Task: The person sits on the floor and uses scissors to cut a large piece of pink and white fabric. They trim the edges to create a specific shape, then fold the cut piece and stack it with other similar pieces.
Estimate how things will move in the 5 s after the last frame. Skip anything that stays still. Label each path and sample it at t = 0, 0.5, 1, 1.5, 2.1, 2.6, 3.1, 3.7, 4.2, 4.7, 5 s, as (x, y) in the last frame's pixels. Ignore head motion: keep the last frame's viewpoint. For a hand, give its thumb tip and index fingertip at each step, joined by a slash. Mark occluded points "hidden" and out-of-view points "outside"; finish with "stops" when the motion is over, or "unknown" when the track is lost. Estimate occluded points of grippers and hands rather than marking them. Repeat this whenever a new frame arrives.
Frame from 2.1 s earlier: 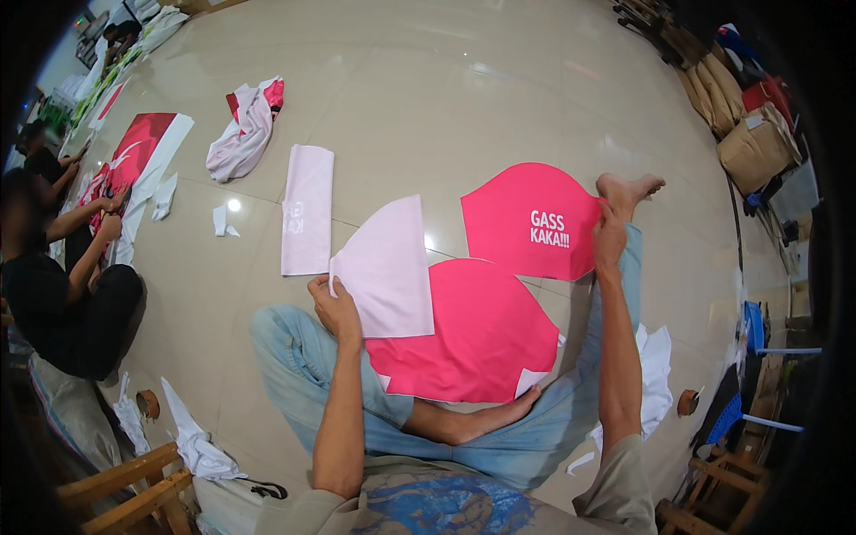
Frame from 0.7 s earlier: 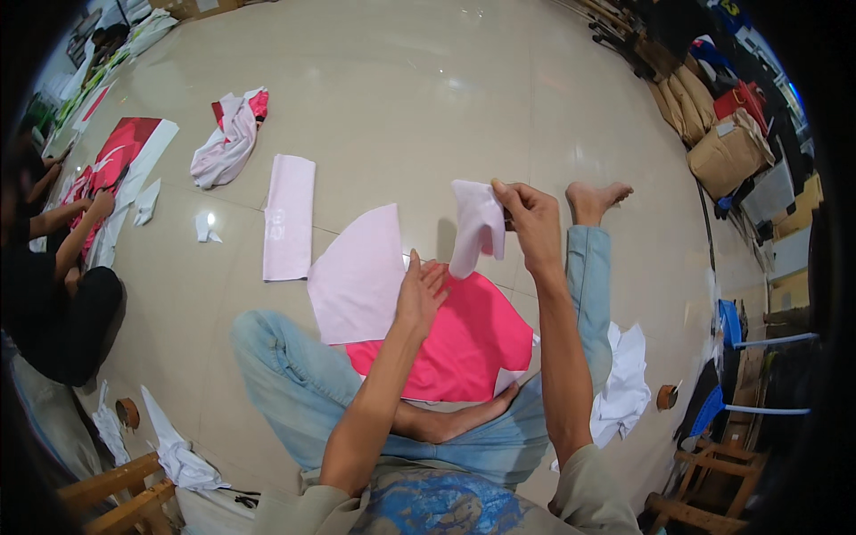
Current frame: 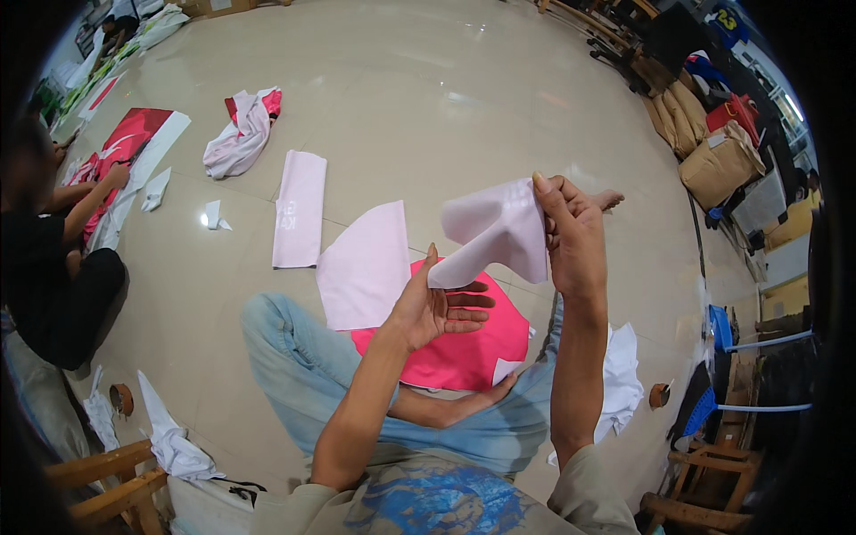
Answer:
pink sleeve piece with GASS KAKA print: (498, 233) (502, 249) (466, 256) (386, 222) (373, 263) (370, 269) (371, 271) (370, 261) (353, 256) (357, 257) (349, 242)
folded pale pink sleeve piece: (365, 270) (365, 270) (365, 270) (365, 270) (365, 270) hidden hidden (366, 266) (349, 264) (351, 262) (345, 246)
left hand: (436, 247)/(482, 284) (425, 251)/(442, 257) (395, 238)/(398, 258) (334, 203)/(331, 193) (336, 295)/(333, 265) (328, 308)/(325, 275) (328, 310)/(321, 271) (352, 289)/(343, 273) (345, 277)/(337, 274) (333, 274)/(310, 258) (319, 272)/(291, 260)
right hand: (544, 174)/(539, 200) (563, 190)/(557, 210) (541, 221)/(534, 239) (446, 198)/(441, 191) (406, 287)/(409, 269) (406, 300)/(412, 277) (406, 287)/(418, 286) (403, 273)/(410, 266) (358, 295)/(367, 282) (374, 260)/(379, 251) (353, 213)/(356, 197)

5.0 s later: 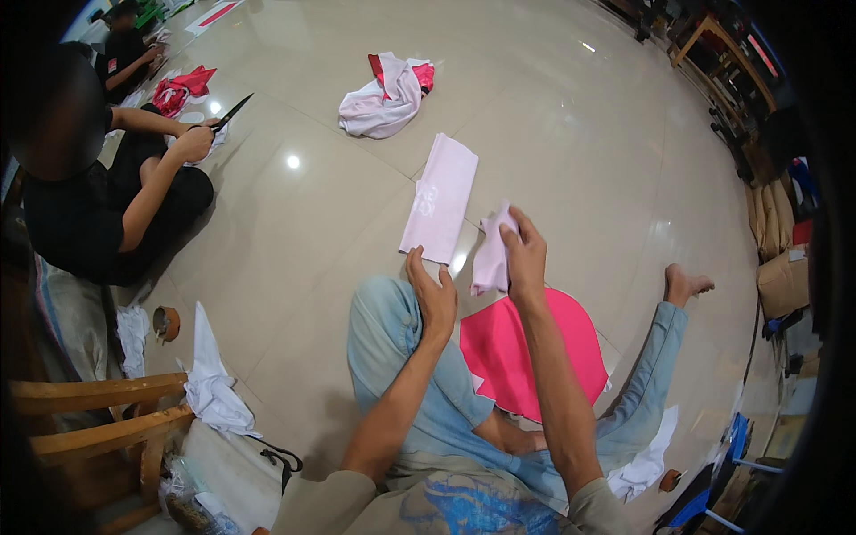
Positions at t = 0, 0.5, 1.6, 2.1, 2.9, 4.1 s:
pink sleeve piece with GASS KAKA print: (492, 254) (445, 200) stops
folded pale pink sleeve piece: (492, 259) (450, 203) hidden hidden hidden hidden
plain bright pink sleeve fabric: (535, 350) (535, 350) (543, 261) (527, 257) (505, 258) (514, 270)
left hand: (442, 269)/(418, 248) (455, 277)/(443, 254) (509, 293)/(501, 255) (480, 261)/(482, 261) (483, 284)/(471, 248) (474, 272)/(475, 251)
right hand: (505, 227)/(508, 211) (470, 219)/(495, 202) (607, 313)/(615, 311) (573, 261)/(576, 243) (532, 271)/(545, 283) (546, 283)/(555, 296)

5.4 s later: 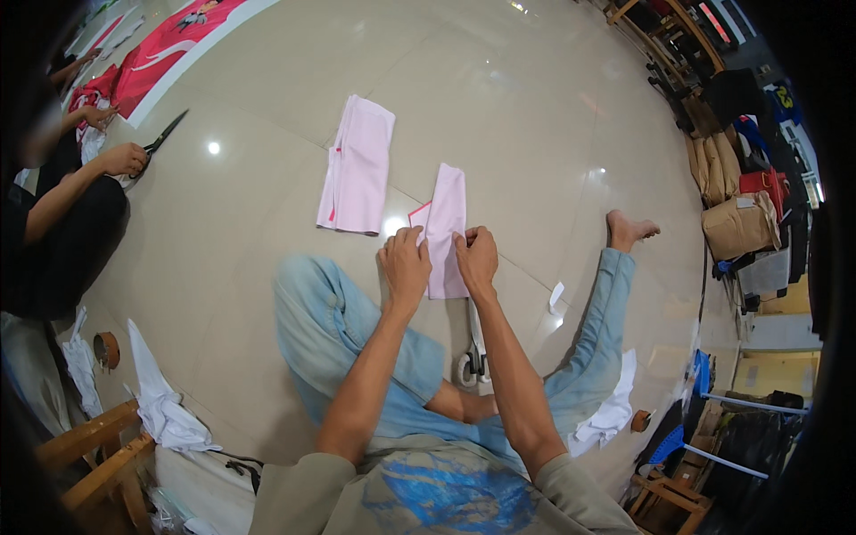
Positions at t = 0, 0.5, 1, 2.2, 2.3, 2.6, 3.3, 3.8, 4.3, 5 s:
plain bright pink sleeve fabric: (445, 227) (407, 183) (363, 166) (198, 185) stops
small white fabric scrap: (555, 297) (555, 297) (555, 297) (555, 297) (553, 298) (532, 309) hidden hidden hidden hidden
bundle of white fabric offcuts: (610, 412) (610, 412) (610, 412) (610, 412) (610, 412) (610, 412) (603, 399) (571, 418) (617, 414) (206, 421)
left hand: (422, 243)/(419, 229) (352, 258)/(346, 227) (360, 257)/(349, 226) (371, 257)/(366, 227) (381, 262)/(380, 232) (448, 332)/(458, 309) (480, 324)/(501, 292) (446, 348)/(457, 316) (495, 367)/(496, 322) (198, 401)/(189, 395)
right hand: (461, 236)/(471, 234) (414, 152)/(423, 131) (376, 196)/(393, 169) (513, 266)/(529, 249) (525, 275)/(541, 260) (550, 302)/(550, 293) (588, 383)/(611, 377) (555, 432)/(579, 423) (587, 369)/(603, 367) (377, 444)/(355, 398)

